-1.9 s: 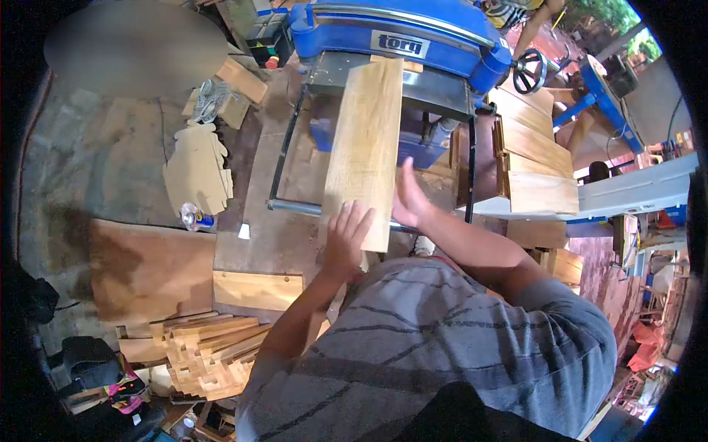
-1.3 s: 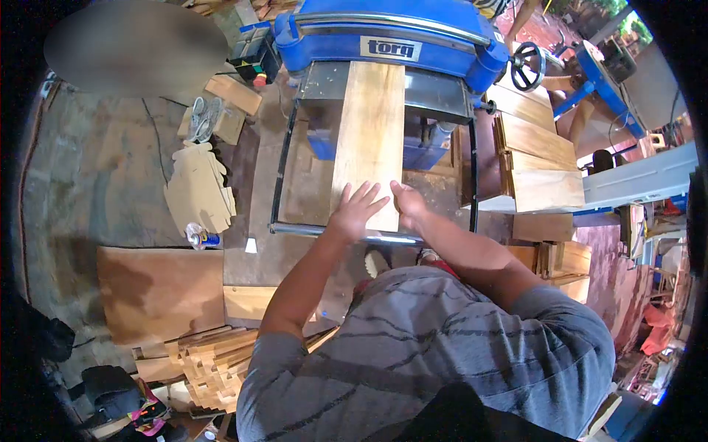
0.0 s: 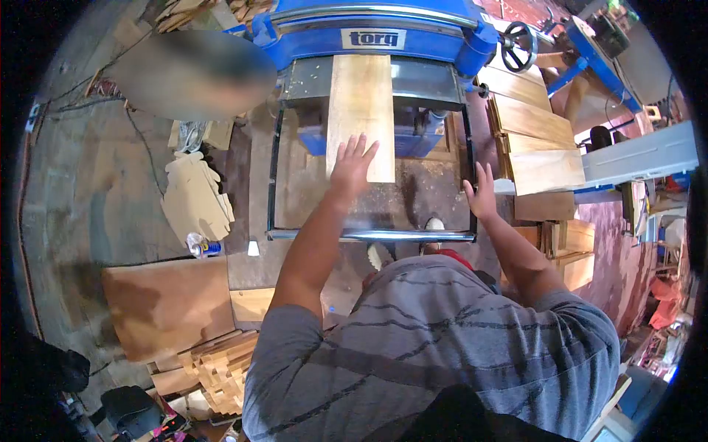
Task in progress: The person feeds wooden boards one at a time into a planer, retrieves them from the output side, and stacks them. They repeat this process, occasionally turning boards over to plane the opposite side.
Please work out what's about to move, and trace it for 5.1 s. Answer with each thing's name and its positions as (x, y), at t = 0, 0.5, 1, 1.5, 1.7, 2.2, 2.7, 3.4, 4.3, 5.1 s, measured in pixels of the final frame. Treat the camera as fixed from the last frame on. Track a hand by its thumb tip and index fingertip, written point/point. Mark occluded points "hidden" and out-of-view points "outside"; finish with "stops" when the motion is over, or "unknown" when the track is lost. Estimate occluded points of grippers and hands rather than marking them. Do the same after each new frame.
light wooden board: (361, 113) (365, 102) (368, 90) (367, 75) (367, 75) (367, 75) (367, 75) (367, 75) (367, 75) hidden
pale wooden board with a knot: (547, 171) (547, 171) (555, 172) (578, 167) (585, 156) (572, 121) (493, 147) (344, 215) (369, 169) (379, 140)
left hand: (363, 172)/(378, 143) (367, 169)/(378, 125) (390, 165)/(385, 124) (534, 154)/(534, 137) (554, 157)/(547, 140) (536, 119)/(530, 124) (476, 139)/(501, 147) (343, 185)/(365, 187) (381, 261)/(373, 215) (370, 229)/(380, 196)
right hand: (465, 182)/(478, 163) (497, 210)/(510, 202) (522, 193)/(516, 198) (555, 189)/(546, 186) (559, 199)/(549, 188) (588, 165)/(576, 144) (480, 266)/(478, 235) (386, 306)/(372, 270) (388, 210)/(379, 210) (382, 178)/(379, 179)

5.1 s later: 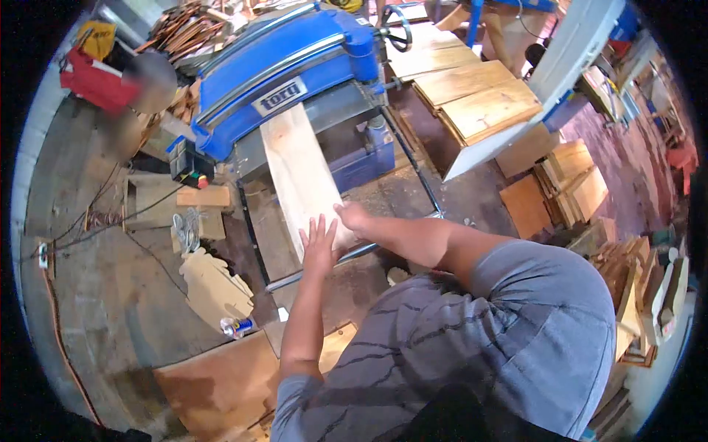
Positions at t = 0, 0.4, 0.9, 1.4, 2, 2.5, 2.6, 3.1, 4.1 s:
pale wooden board with a knot: (303, 177) (304, 173) (299, 162) (297, 156) (299, 145) (301, 136) (294, 136) (287, 130) (287, 130)
knotty golden wooden board: (491, 109) (491, 109) (491, 109) (491, 109) (491, 109) (496, 108) (496, 109) (493, 112) (363, 93)
left hand: (341, 251)/(334, 220) (322, 230)/(328, 202) (317, 223)/(324, 188) (314, 211)/(319, 174) (316, 197)/(306, 159) (320, 183)/(299, 147) (320, 184)/(296, 152) (432, 151)/(427, 134) (359, 116)/(353, 112)
right hand: (335, 205)/(336, 207) (334, 192)/(339, 195) (400, 179)/(402, 170) (403, 178)/(401, 170) (439, 147)/(452, 132) (467, 135)/(480, 115) (469, 137)/(482, 118) (481, 135)/(486, 140) (439, 199)/(429, 171)

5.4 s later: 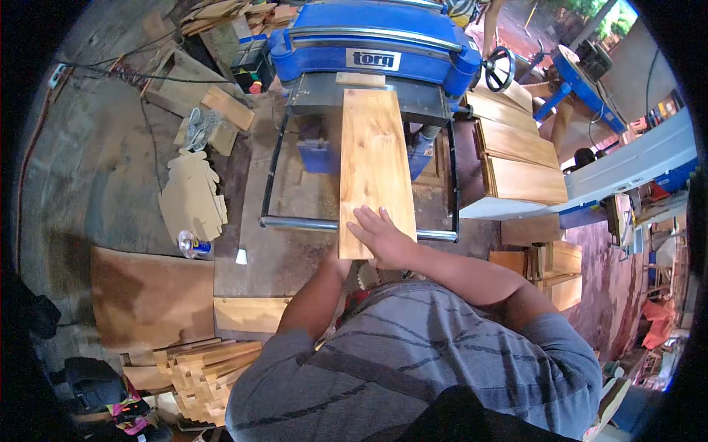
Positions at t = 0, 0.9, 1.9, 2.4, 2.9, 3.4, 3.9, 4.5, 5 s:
knotty golden wooden board: (375, 166) (363, 140) (363, 127) (363, 120) (369, 97) stops
straight-grained wooden board: (528, 181) (528, 181) (528, 181) (528, 181) (528, 181) (532, 181) (537, 180) (542, 168) (415, 141)
left hand: (335, 210)/(366, 203) (338, 214)/(334, 218) (334, 214)/(334, 217) (331, 214)/(333, 218) (458, 183)/(459, 175) (465, 178)/(467, 174) (466, 178)/(465, 175) (482, 163)/(478, 163) (391, 173)/(397, 174)
right hand: (374, 261)/(351, 223) (367, 212)/(351, 185) (371, 180)/(350, 156) (377, 175)/(369, 148) (501, 203)/(506, 201) (502, 191)/(499, 196) (508, 188)/(504, 192) (516, 227)/(511, 216) (437, 260)/(432, 233)

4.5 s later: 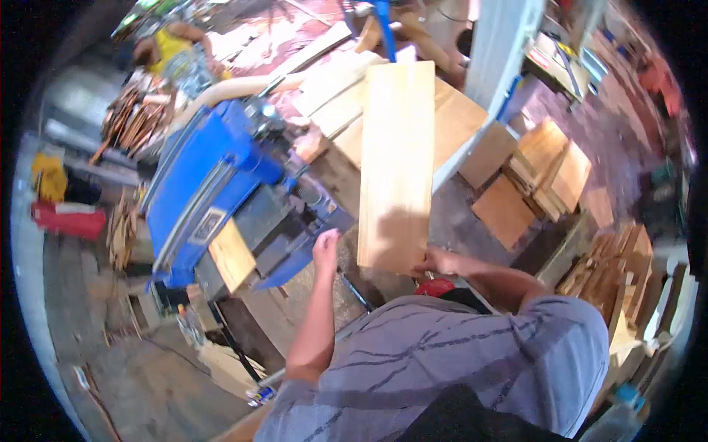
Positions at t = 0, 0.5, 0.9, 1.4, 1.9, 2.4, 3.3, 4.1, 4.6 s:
straight-grained wooden board: (397, 166) (263, 297) (242, 356) (258, 352) (250, 331) (246, 327) (242, 307) (237, 290) (240, 275)
left hand: (335, 235)/(336, 233) (277, 322)/(285, 315) (263, 356)/(270, 344) (257, 371)/(270, 355) (281, 370)/(270, 359) (294, 373)/(268, 356) (285, 354)/(264, 344) (266, 324)/(248, 304) (265, 314)/(243, 289)
right hand: (411, 270)/(403, 255) (341, 376)/(328, 353) (307, 406)/(269, 399) (318, 389)/(286, 387) (311, 372)/(277, 364) (301, 362)/(269, 351) (285, 335)/(261, 329) (309, 307)/(290, 288) (342, 293)/(349, 273)

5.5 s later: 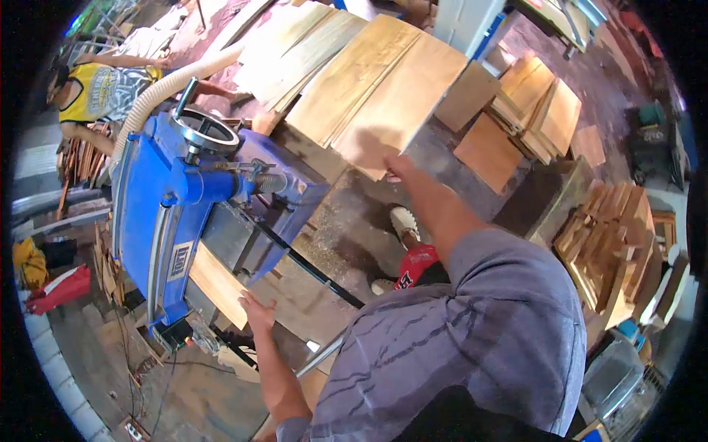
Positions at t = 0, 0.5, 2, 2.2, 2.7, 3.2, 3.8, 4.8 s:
straight-grained wooden board: (219, 283) (214, 279) (207, 377) (207, 377) (207, 377) (207, 377) hidden hidden
reddish wooden board: (402, 105) (399, 107) (266, 375) (267, 371) (272, 349) (254, 332) (247, 322) (235, 310)
left hand: (273, 301)/(240, 290) (264, 291)/(232, 281) (251, 353)/(250, 351) (261, 367)/(262, 359) (273, 365)/(284, 349) (276, 358)/(278, 347) (279, 358)/(265, 350) (293, 360)/(273, 353)
right hand: (383, 154)/(387, 165) (392, 157)/(389, 155) (340, 416)/(301, 421) (339, 403)/(303, 407) (327, 379)/(301, 383) (304, 368)/(279, 366) (296, 358)/(265, 353) (279, 344)/(249, 338)

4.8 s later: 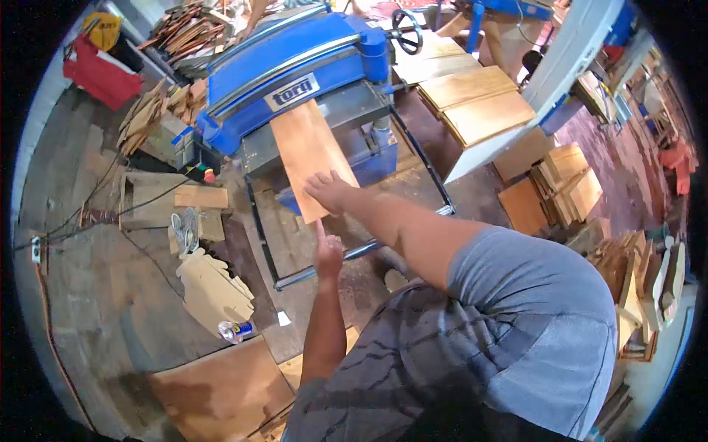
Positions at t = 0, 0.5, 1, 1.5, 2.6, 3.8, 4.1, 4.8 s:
reddish wooden board: (312, 157) (304, 133) (304, 133) (304, 133) (304, 133) (304, 133) (304, 133) hidden
pinkish wooden board: (489, 117) (489, 117) (489, 117) (493, 117) (397, 109) (336, 197) (335, 188) (328, 173)
left hand: (334, 240)/(316, 221) (346, 234)/(341, 220) (435, 148)/(433, 135) (430, 150)/(428, 143) (455, 137)/(447, 131) (323, 218)/(326, 213) (332, 229)/(322, 219) (324, 209)/(308, 201)
right hand: (334, 212)/(307, 187) (440, 168)/(442, 145) (461, 152)/(471, 152) (474, 145)/(474, 148) (476, 192)/(466, 159) (387, 268)/(352, 250) (383, 250)/(353, 234) (377, 226)/(346, 211)

